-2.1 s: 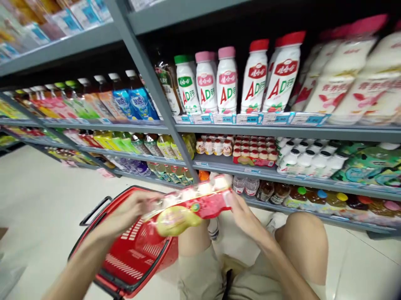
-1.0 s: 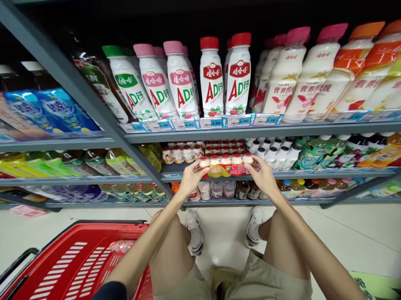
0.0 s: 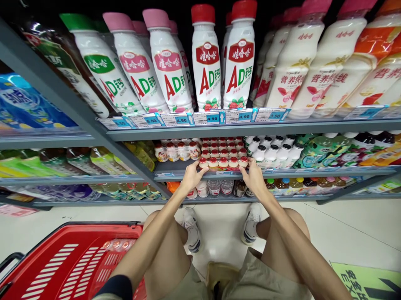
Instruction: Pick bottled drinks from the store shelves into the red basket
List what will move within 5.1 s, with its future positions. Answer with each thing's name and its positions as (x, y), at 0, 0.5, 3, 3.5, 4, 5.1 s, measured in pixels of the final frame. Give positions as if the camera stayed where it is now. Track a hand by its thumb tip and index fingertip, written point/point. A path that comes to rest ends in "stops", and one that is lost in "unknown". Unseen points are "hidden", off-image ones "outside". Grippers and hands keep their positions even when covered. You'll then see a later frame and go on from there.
white and yellow four-pack of small drink bottles: (119, 245) (119, 245) hidden outside (149, 257) (170, 173)
right hand: (240, 167)/(243, 158) (241, 167)/(244, 159) (219, 205)/(221, 206) (174, 215)/(178, 209) (187, 253)/(186, 234) (187, 182)/(189, 164)

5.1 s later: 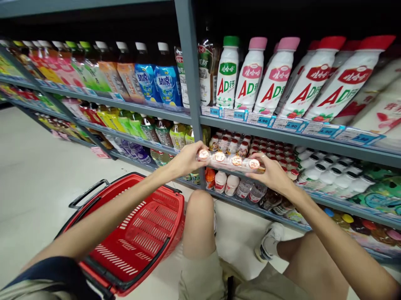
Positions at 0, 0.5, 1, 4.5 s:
white and yellow four-pack of small drink bottles: (228, 162) (233, 151) (229, 154) (231, 155)
left hand: (208, 163)/(207, 153) (212, 148)/(215, 141) (213, 153)/(214, 149) unknown
right hand: (246, 173)/(249, 159) (244, 159)/(248, 154) (241, 160)/(244, 150) (251, 146)/(248, 142)

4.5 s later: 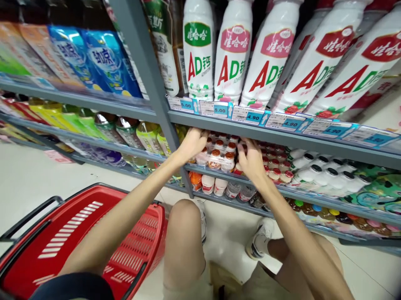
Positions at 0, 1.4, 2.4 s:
right hand: (239, 148)/(235, 142) (207, 167)/(211, 165) (213, 170)/(216, 168)

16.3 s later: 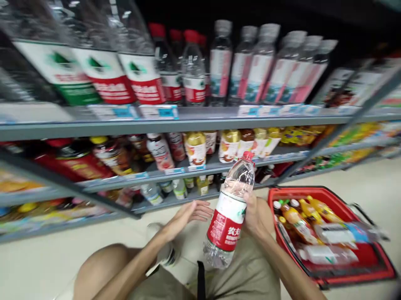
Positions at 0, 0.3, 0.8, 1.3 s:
large Nongfu Spring water bottle with red label: (229, 212) (194, 218) (180, 230) (189, 218)
left hand: (196, 198)/(209, 205) (188, 213)/(196, 212) (167, 213)/(192, 212) (174, 212)/(195, 211)
right hand: (242, 190)/(234, 189) (198, 207)/(199, 197) (183, 180)/(182, 183) unknown

